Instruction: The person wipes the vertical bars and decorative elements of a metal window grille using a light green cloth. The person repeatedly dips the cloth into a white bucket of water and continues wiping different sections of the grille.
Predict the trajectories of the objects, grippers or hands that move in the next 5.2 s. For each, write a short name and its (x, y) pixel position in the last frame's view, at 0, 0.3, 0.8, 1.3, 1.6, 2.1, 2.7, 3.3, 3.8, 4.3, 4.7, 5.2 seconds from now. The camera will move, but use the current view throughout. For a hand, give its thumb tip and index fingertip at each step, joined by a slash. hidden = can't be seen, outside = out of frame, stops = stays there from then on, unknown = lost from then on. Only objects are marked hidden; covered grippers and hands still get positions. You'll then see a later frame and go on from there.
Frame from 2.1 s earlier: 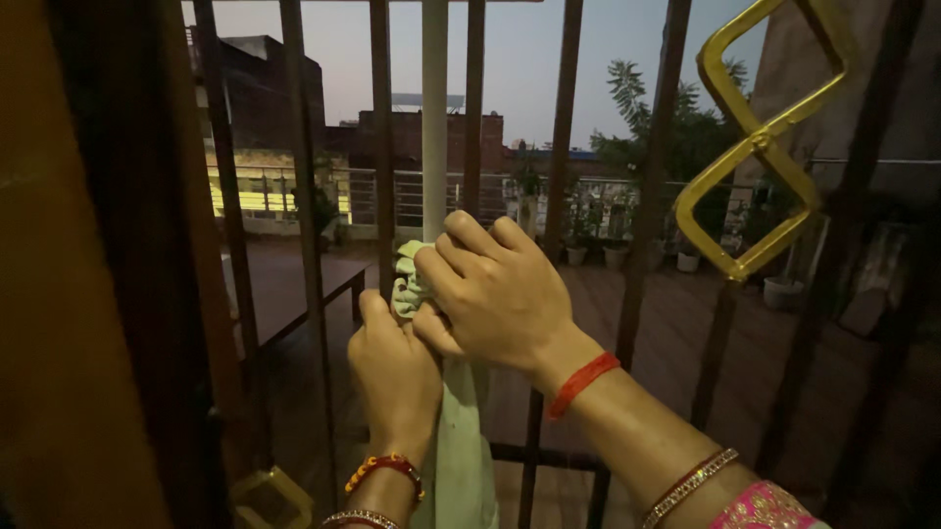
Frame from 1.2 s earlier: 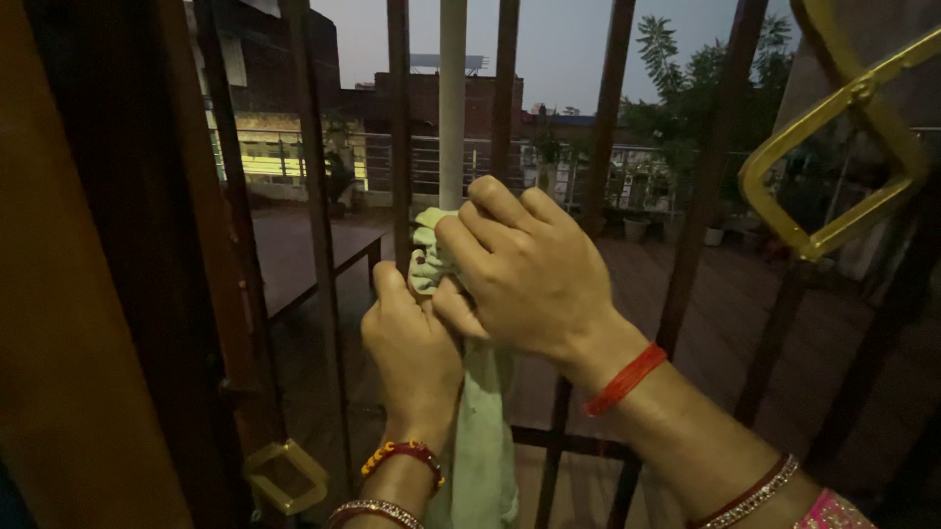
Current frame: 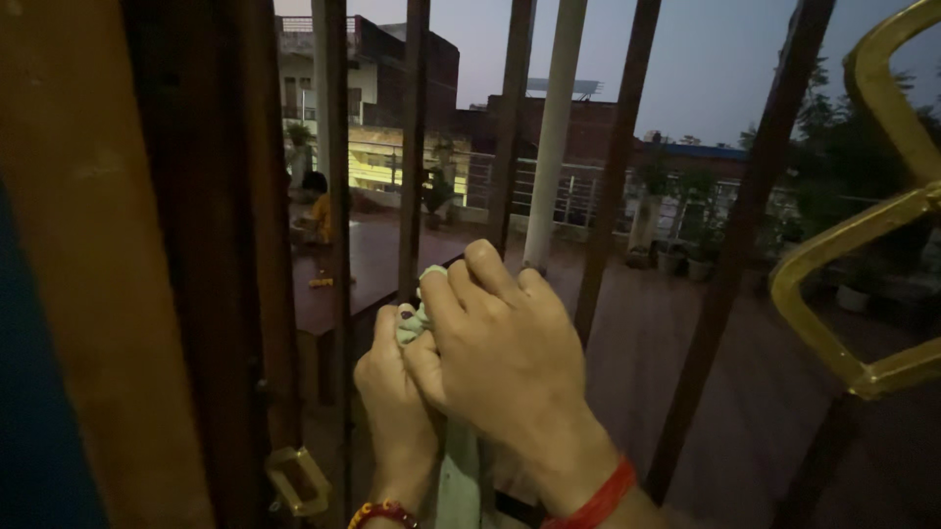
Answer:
light green cloth: (457, 448) (465, 456) (464, 460) (456, 453) (455, 456) (467, 467) (529, 416) (571, 290) (540, 340) (623, 308) (637, 376) (641, 416)
left hand: (424, 322)/(424, 327) (430, 325)/(429, 330) (431, 317)/(428, 335) (425, 319)/(425, 327) (423, 323)/(424, 331) (425, 312)/(434, 323) (495, 321)/(500, 311) (553, 332)/(524, 291) (512, 370)/(500, 370) (552, 204)/(538, 230) (589, 270)/(575, 280) (607, 391)/(601, 364)
right hand: (430, 327)/(447, 304) (434, 329)/(449, 312) (420, 324)/(443, 297) (414, 328)/(437, 301) (411, 332)/(434, 301) (433, 335)/(442, 284) (585, 382)/(552, 320) (642, 220)/(628, 155) (585, 322)/(592, 284) (685, 295)/(728, 188) (695, 358)/(725, 298) (671, 430)/(683, 364)

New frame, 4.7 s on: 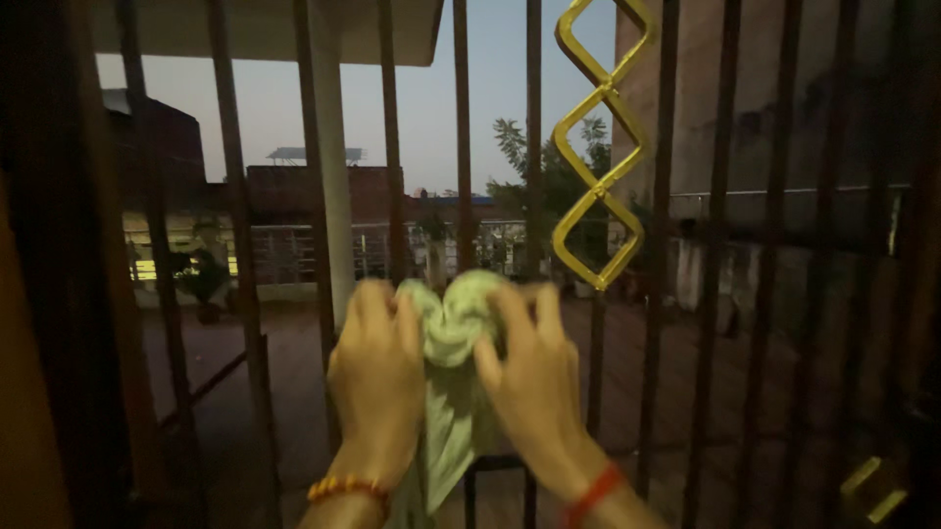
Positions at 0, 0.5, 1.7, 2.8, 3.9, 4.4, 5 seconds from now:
light green cloth: (453, 360) (463, 394) (517, 351) (501, 432) (578, 457) (573, 503) (626, 471)
left hand: (406, 295)/(398, 306) (437, 386)/(429, 367) (493, 358)/(471, 333) (494, 448)/(477, 413) (524, 332)/(524, 352) (529, 340)/(525, 346) (607, 393)/(585, 331)
right hand: (483, 337)/(490, 295) (483, 395)/(480, 347) (538, 373)/(541, 317) (501, 497)/(523, 404) (570, 469)/(568, 439) (571, 510)/(571, 483) (607, 495)/(617, 435)

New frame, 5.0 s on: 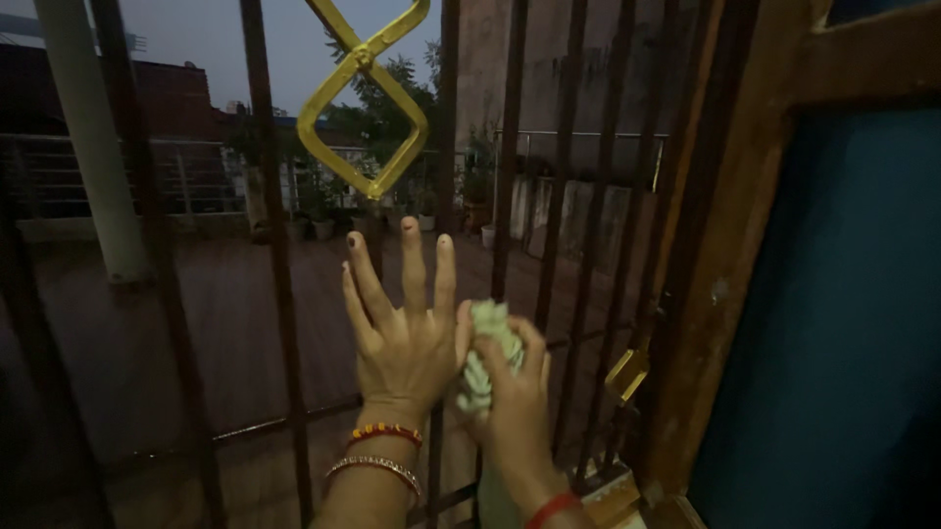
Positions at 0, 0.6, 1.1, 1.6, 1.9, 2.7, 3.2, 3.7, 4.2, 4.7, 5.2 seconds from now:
light green cloth: (479, 367) (492, 390) (526, 329) (515, 358) (507, 403) (521, 382) (539, 389) (575, 352) (581, 359) (590, 384) (615, 365)
left hand: (462, 298)/(440, 236) (480, 318)/(450, 244) (493, 376)/(476, 265) (485, 390)/(490, 275) (491, 391)/(496, 273) (495, 383)/(482, 277) (532, 394)/(525, 313) (558, 408)/(564, 317) (558, 407)/(556, 331) (571, 417)/(606, 335) (566, 414)/(593, 336)
right hand: (462, 392)/(471, 337) (500, 415)/(493, 362) (518, 376)/(509, 305) (496, 368)/(517, 320) (499, 410)/(512, 371) (539, 399)/(545, 327) (561, 402)/(556, 336) (579, 374)/(603, 310) (591, 371)/(602, 307) (602, 382)/(600, 328) (637, 360)/(636, 317)

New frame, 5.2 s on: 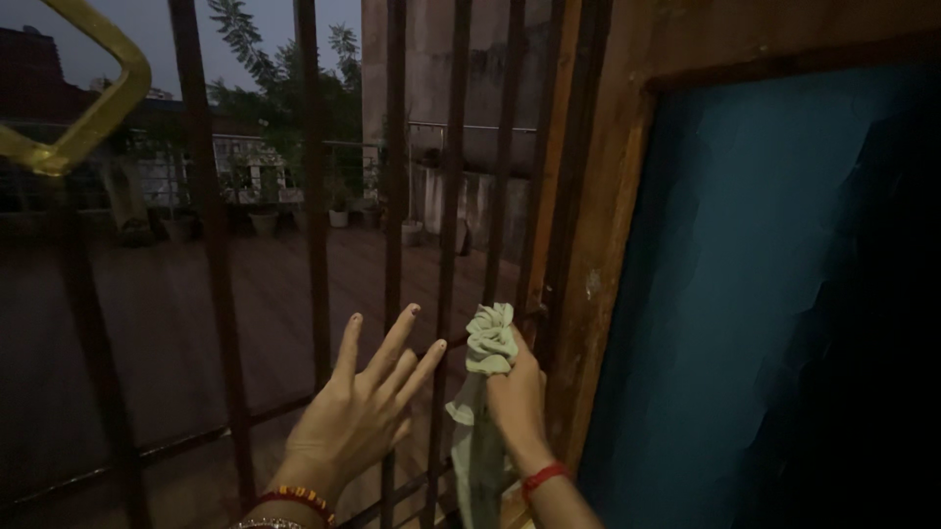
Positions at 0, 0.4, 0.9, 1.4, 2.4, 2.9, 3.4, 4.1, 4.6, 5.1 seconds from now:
light green cloth: (481, 367) (516, 356) (488, 373) (494, 354) (474, 392) (499, 409) (478, 423) (503, 400) (500, 424) (502, 399)
left hand: (418, 427)/(446, 340) (410, 431)/(441, 343) (409, 438)/(430, 345) (419, 450)/(452, 360) (414, 427)/(442, 378) (411, 424)/(439, 379) (418, 461)/(456, 390) (469, 430)/(505, 378) stops
right hand: (502, 360)/(502, 315) (526, 357)/(536, 309) (503, 362)/(503, 310) (482, 375)/(532, 316) (474, 421)/(503, 353) (510, 425)/(515, 368) (494, 444)/(487, 384) (495, 427)/(488, 375) (523, 434)/(512, 374) (501, 402)/(530, 361)

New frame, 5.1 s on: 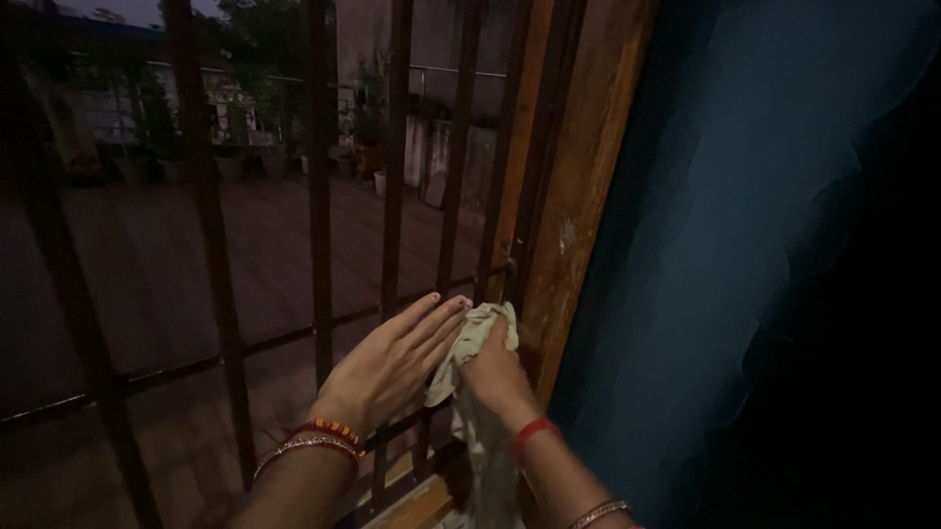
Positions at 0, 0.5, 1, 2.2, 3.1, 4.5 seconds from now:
light green cloth: (465, 353) (463, 358) (440, 371) (321, 362) (286, 352) (348, 405)
left hand: (425, 381)/(467, 325) (434, 376)/(463, 322) (346, 404)/(401, 347) (236, 380)/(274, 298) (199, 406)/(220, 293) (187, 415)/(232, 299)
right hand: (463, 356)/(497, 314) (464, 365)/(468, 343) (446, 373)/(463, 335) (287, 416)/(312, 323) (294, 374)/(355, 293) (356, 362)/(388, 358)

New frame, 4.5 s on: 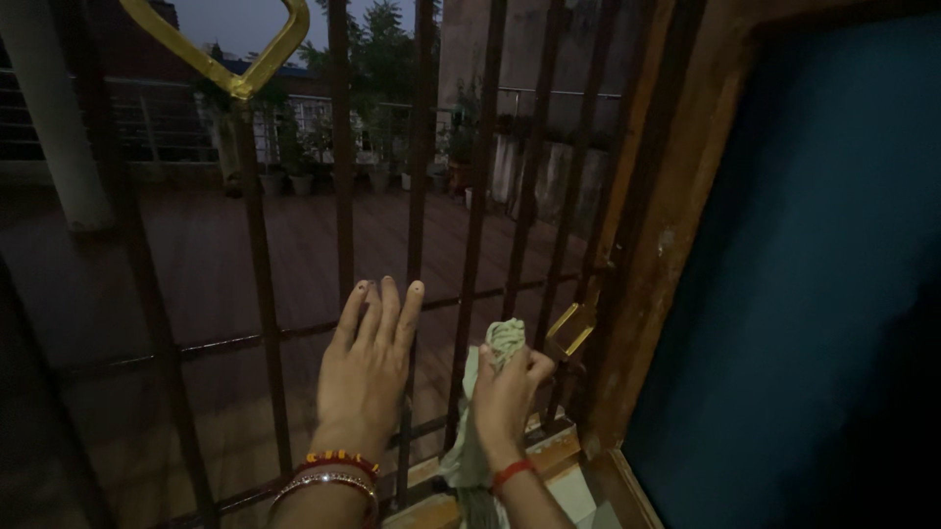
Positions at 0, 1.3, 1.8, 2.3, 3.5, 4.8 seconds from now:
light green cloth: (476, 382) (477, 378) (472, 400) (466, 430) (438, 446) (399, 426)
left hand: (376, 366)/(416, 281) (414, 369)/(412, 277) (406, 379)/(412, 281) (378, 376)/(422, 289) (376, 362)/(421, 280) (323, 370)/(385, 284)
right hand: (485, 346)/(509, 346) (498, 293)/(529, 291) (494, 331)/(521, 326) (487, 357)/(508, 355) (443, 402)/(470, 384) (413, 363)/(439, 360)

